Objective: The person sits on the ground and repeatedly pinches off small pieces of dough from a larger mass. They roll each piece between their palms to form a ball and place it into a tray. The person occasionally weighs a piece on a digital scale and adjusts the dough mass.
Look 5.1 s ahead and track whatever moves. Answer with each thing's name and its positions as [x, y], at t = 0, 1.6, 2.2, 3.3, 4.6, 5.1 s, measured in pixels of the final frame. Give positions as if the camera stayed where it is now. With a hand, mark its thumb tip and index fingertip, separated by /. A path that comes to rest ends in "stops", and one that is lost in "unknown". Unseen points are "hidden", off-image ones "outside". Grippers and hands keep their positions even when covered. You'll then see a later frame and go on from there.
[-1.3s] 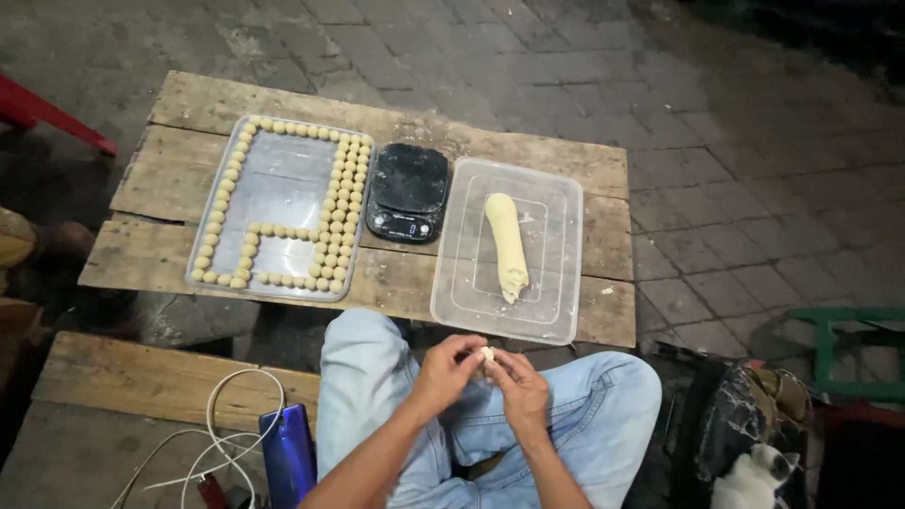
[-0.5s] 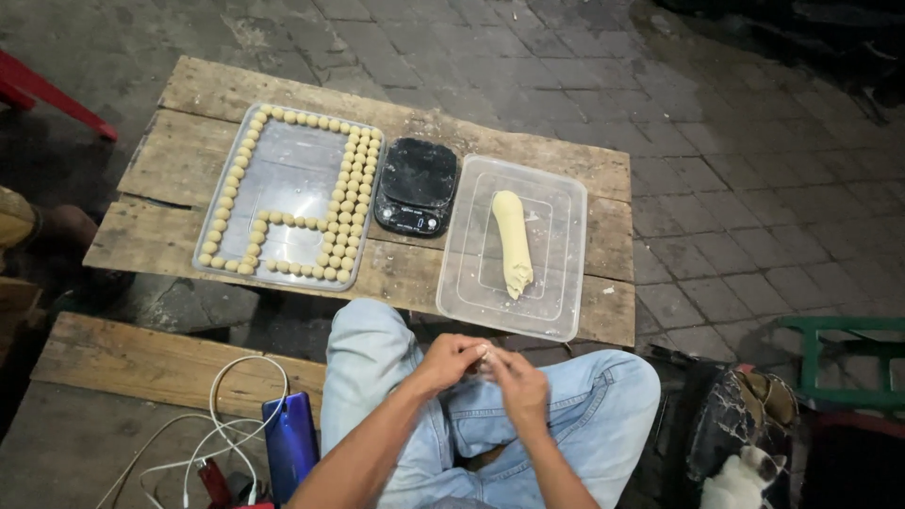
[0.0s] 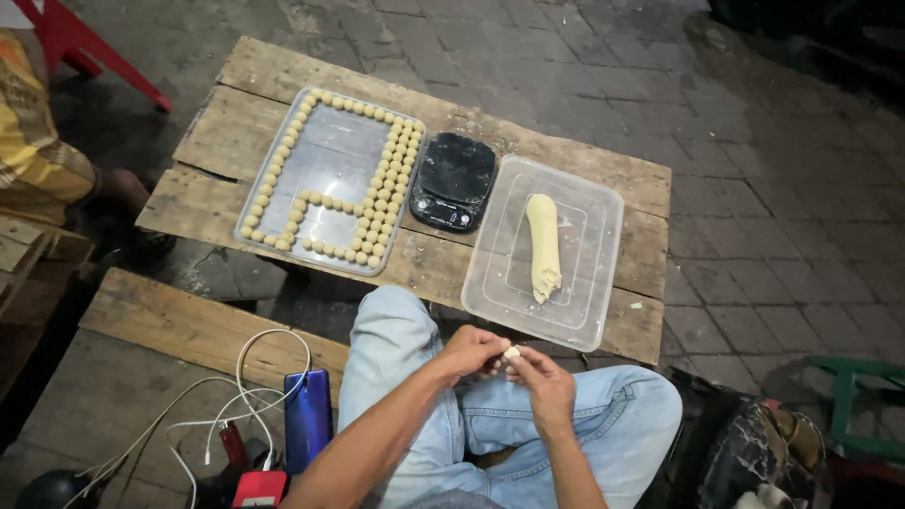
left hand: [510, 341]/[512, 354] [466, 365]/[507, 360] [467, 366]/[493, 384] [304, 251]/[307, 239] [302, 242]/[302, 235] [295, 242]/[299, 236]
right hand: [514, 358]/[518, 347] [478, 376]/[494, 312] [458, 382]/[475, 320] [471, 385]/[477, 359] [469, 380]/[471, 366] [470, 380]/[472, 369]

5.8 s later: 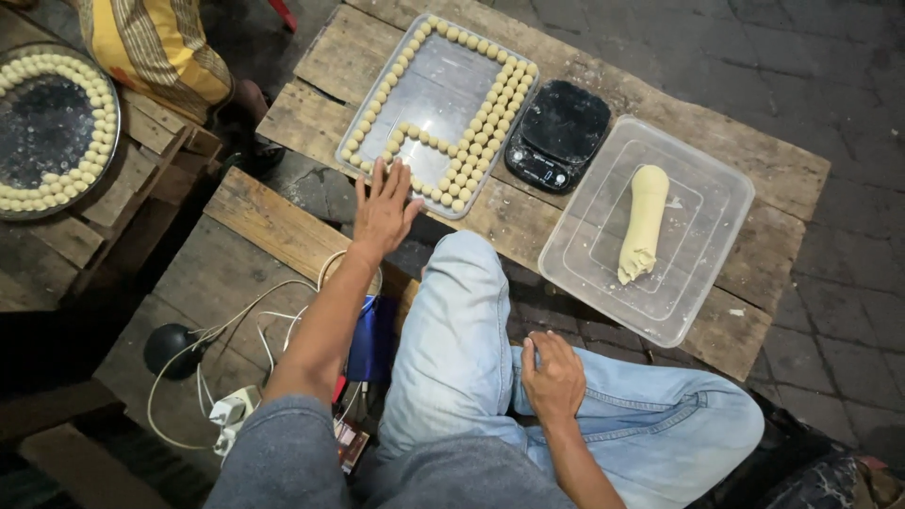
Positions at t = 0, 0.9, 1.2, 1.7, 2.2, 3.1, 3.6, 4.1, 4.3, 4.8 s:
left hand: [420, 201]/[407, 165] [522, 327]/[521, 301] [507, 323]/[503, 299] unknown
right hand: [531, 341]/[533, 335] [546, 349]/[545, 337] [552, 353]/[552, 340] [522, 354]/[530, 331] [524, 350]/[529, 327] [525, 347]/[529, 325] [526, 344]/[531, 322] [539, 328]/[540, 328] [536, 337]/[539, 337] [536, 334]/[540, 336]

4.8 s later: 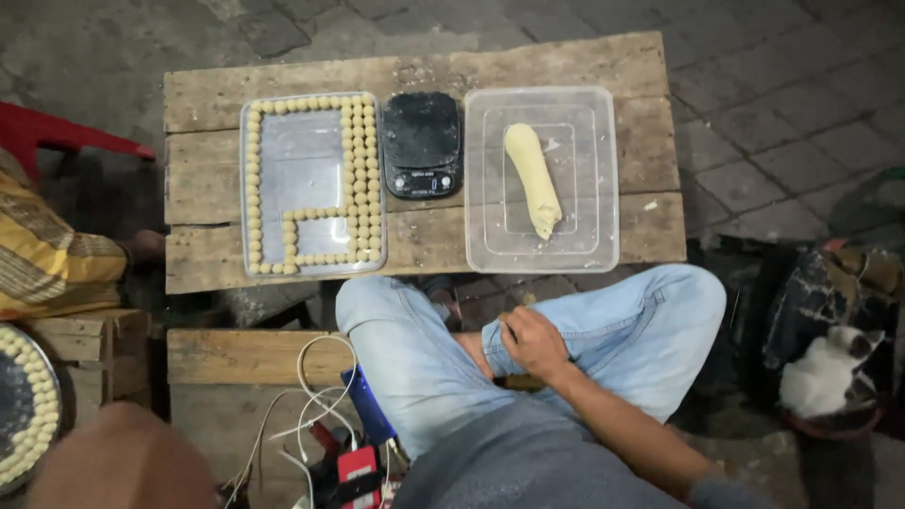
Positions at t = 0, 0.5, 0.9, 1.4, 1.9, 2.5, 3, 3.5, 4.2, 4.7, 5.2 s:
small dough ball: hidden hidden hidden [567, 223] [543, 277] [533, 260] [425, 139] [417, 137] [480, 215] [526, 273] [508, 312]
right hand: [499, 325]/[504, 324] [536, 249]/[541, 247] [543, 220]/[549, 204] [563, 225]/[567, 216] [543, 282]/[547, 270] [543, 273]/[545, 254] [563, 287]/[559, 282] [561, 288]/[557, 278] [559, 289]/[558, 285] [540, 292]/[548, 266] [514, 316]/[516, 294]

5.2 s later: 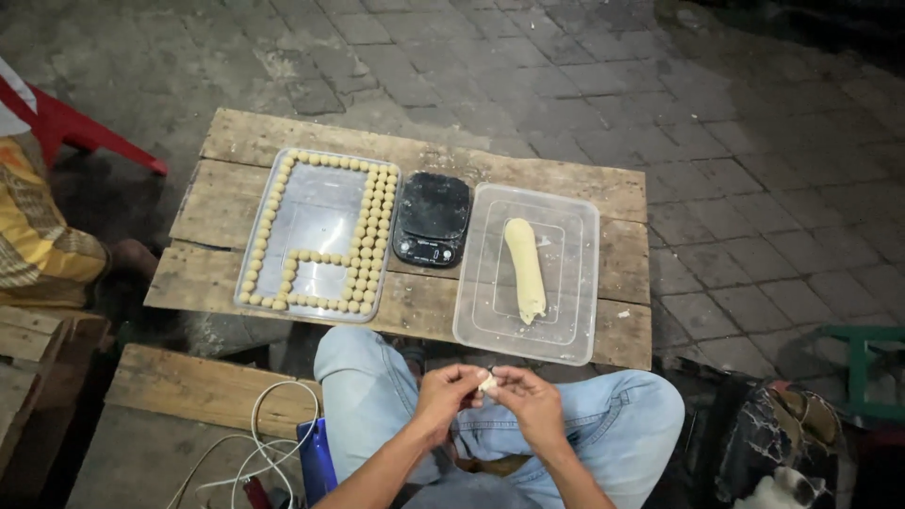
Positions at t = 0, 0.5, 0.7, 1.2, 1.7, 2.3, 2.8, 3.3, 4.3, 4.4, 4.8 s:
left hand: [485, 374]/[487, 377] [488, 389]/[495, 394] [491, 380]/[488, 400] [481, 381]/[482, 383] [502, 391]/[509, 398] [486, 347]/[518, 337] [477, 356]/[514, 350] [472, 341]/[512, 335] [476, 365]/[505, 351] [456, 369]/[478, 343] [486, 374]/[494, 362]
right hand: [489, 391]/[494, 371] [492, 395]/[494, 391] [494, 394]/[493, 395] [489, 396]/[490, 385] [498, 396]/[499, 391] [497, 392]/[502, 335] [494, 361]/[528, 332] [472, 385]/[481, 326] [467, 386]/[472, 332] [460, 390]/[470, 339] [487, 355]/[496, 311]

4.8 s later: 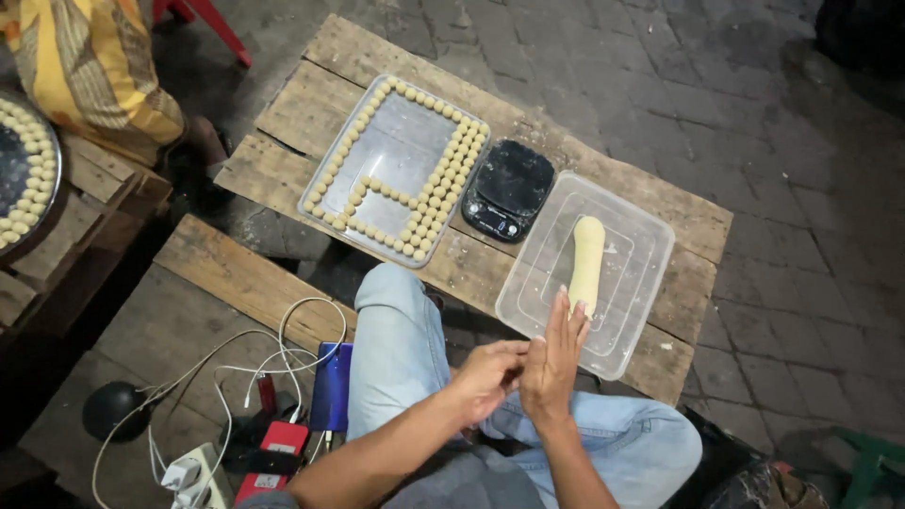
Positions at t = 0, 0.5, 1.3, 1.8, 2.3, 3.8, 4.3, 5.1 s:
left hand: [524, 356]/[534, 347] [395, 208]/[390, 196] [370, 173]/[367, 164] [371, 171]/[366, 165] [402, 184]/[391, 165] [563, 338]/[576, 300] [560, 339]/[572, 301] [570, 350]/[578, 332]
right hand: [540, 339]/[560, 299] [608, 404]/[638, 386] [610, 400]/[630, 387] [610, 400]/[625, 387] [611, 397]/[622, 386] [583, 314]/[586, 309] [578, 332]/[584, 323] [569, 335]/[562, 329]

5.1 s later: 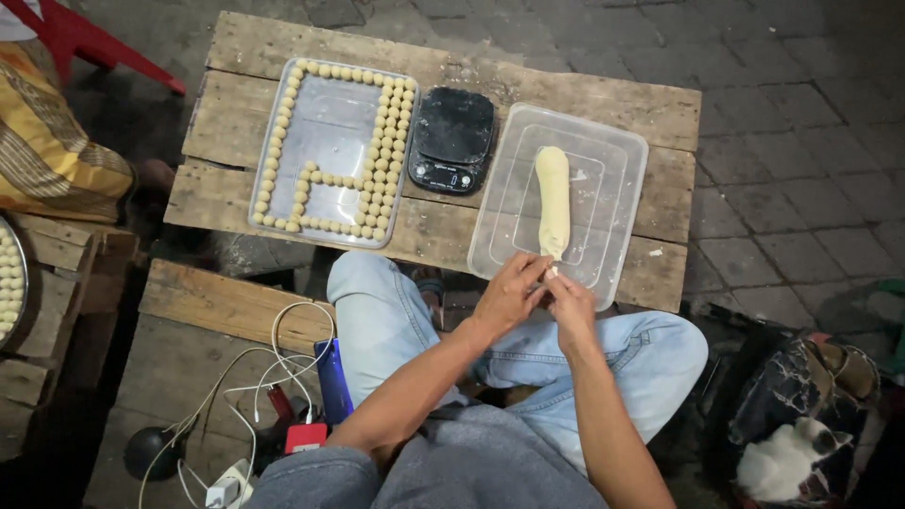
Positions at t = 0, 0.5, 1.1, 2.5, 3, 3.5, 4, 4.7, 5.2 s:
small dough piece: [550, 273] [482, 172] [458, 139] [458, 139] [461, 140] [456, 139] [464, 143] [498, 312] [499, 314]
left hand: [550, 287]/[553, 266] [485, 179]/[481, 169] [513, 246]/[506, 211] [552, 271]/[558, 261] [460, 145]/[457, 135] [445, 153]/[441, 131] [462, 152]/[455, 151] [493, 307]/[492, 299] [497, 314]/[498, 313]
right hand: [547, 272]/[541, 267] [569, 270]/[562, 265] [552, 259]/[574, 248] [558, 270]/[553, 268] [502, 318]/[506, 311] [502, 320]/[507, 321] [505, 317]/[507, 315] stops

